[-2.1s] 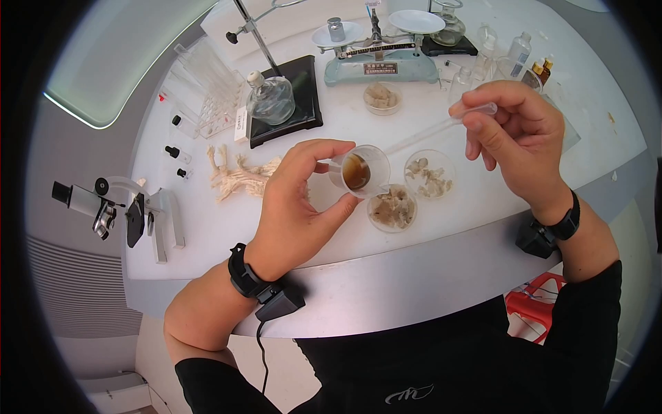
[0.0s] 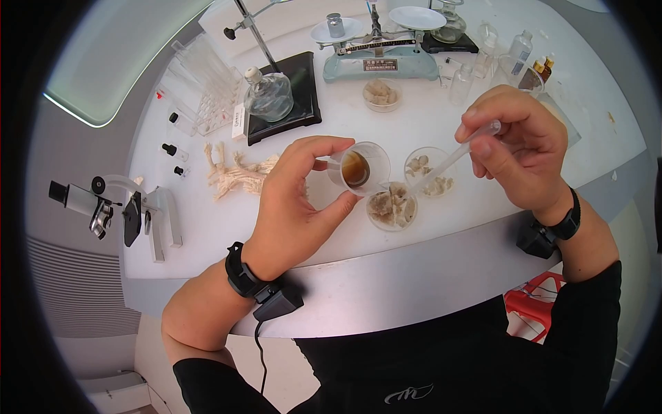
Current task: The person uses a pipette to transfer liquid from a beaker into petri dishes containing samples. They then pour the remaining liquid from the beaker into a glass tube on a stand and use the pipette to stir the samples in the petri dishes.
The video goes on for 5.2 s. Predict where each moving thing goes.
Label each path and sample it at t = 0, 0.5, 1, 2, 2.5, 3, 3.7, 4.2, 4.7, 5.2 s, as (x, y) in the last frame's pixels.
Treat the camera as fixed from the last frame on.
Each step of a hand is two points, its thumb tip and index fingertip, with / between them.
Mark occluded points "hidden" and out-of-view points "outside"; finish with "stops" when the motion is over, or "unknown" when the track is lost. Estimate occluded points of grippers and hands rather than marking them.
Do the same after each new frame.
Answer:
clear plastic pipette: (451, 159) (446, 161) (446, 162) (441, 159) (440, 157) (441, 156) (442, 154) (447, 151) (436, 140) (465, 139)
right hand: (472, 145)/(465, 122) (466, 147)/(464, 131) (465, 147)/(464, 135) (463, 141)/(452, 112) (464, 139)/(441, 98) (464, 139)/(441, 96) (466, 140)/(442, 93) (472, 135)/(448, 87) (475, 123)/(465, 86) (488, 121)/(478, 79)

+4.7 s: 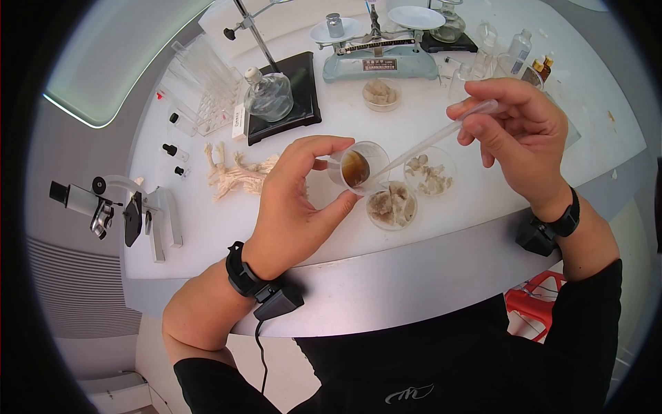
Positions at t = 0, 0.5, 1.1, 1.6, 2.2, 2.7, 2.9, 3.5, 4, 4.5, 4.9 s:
clear plastic pipette: (434, 139) (463, 137) (440, 162) (435, 169) (432, 174) (429, 180) (427, 182) (427, 177) (429, 173) (431, 169) (430, 167)
right hand: (473, 121)/(463, 84) (487, 119)/(477, 77) (467, 150)/(459, 114) (464, 161)/(456, 126) (460, 165)/(458, 157) (465, 165)/(456, 165) (465, 167)/(454, 167) (460, 166)/(453, 161) (455, 165)/(455, 155) (452, 160)/(436, 126) (451, 156)/(430, 119)

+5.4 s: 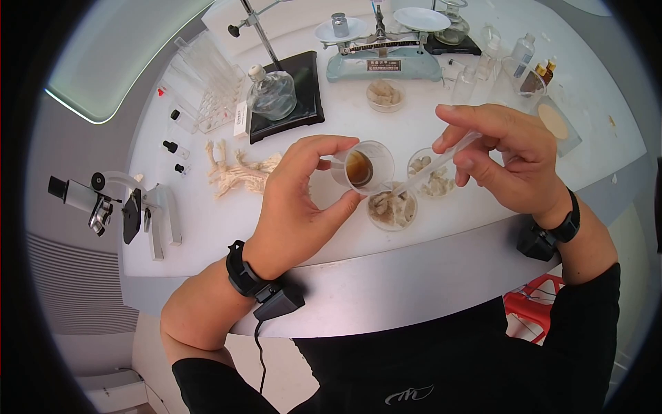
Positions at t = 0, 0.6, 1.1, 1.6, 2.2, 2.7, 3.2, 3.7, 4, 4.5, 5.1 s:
right hand: (456, 159)/(435, 117) (464, 158)/(436, 117) (466, 153)/(435, 111) (481, 142)/(437, 107) (478, 142)/(440, 105) (478, 145)/(441, 111) (477, 142)/(440, 114) (469, 148)/(448, 115) (469, 145)/(457, 122) (473, 148)/(449, 121) (477, 150)/(449, 121)

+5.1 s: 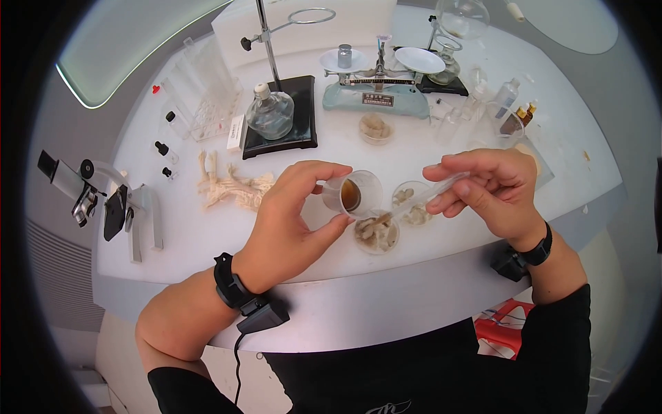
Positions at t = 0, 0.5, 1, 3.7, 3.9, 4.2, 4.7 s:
clear plastic pipette: (425, 196) (424, 196) (424, 196) (423, 185) (426, 174) (438, 189) (430, 210)
right hand: (459, 185)/(438, 160) (457, 182)/(445, 161) (453, 183)/(449, 163) (463, 169)/(457, 158) (465, 165)/(457, 148) (480, 172)/(465, 158) (449, 207)/(445, 190)

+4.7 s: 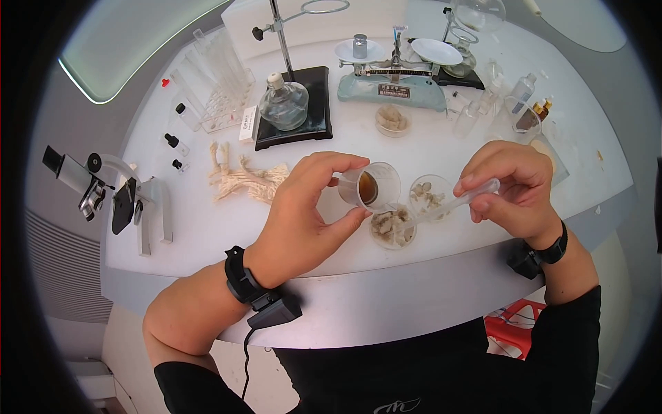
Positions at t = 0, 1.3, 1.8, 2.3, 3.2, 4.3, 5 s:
clear plastic pipette: (450, 205) (447, 205) (447, 202) (446, 201) (445, 193) stops
right hand: (469, 203)/(465, 186) (463, 201)/(463, 191) (462, 195)/(458, 173) (465, 189)/(453, 164) (483, 176)/(451, 141) (482, 177)/(451, 139) (488, 171)/(452, 146)

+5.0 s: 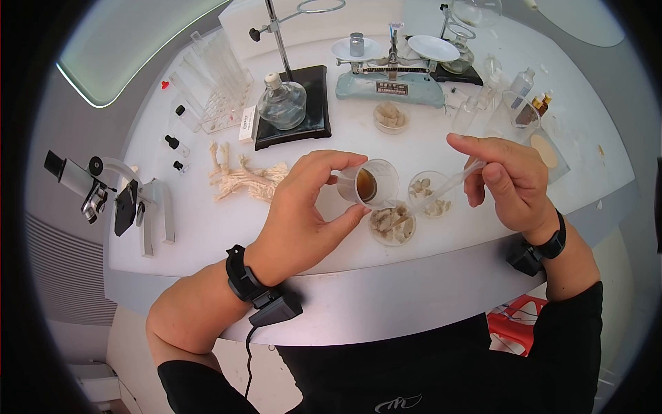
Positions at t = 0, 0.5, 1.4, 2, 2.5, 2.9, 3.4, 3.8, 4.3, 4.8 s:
clear plastic pipette: (444, 189) (442, 192) (441, 195) (442, 194) (442, 193) (443, 190) (447, 188) (456, 159) (444, 167) (466, 166)
right hand: (485, 165)/(449, 141) (485, 165)/(451, 151) (484, 167)/(459, 164) (478, 169)/(461, 163) (475, 172)/(462, 162) (472, 176)/(458, 159) (472, 173)/(462, 159) (501, 141)/(480, 128) (485, 151)/(479, 147) (503, 142)/(486, 132)

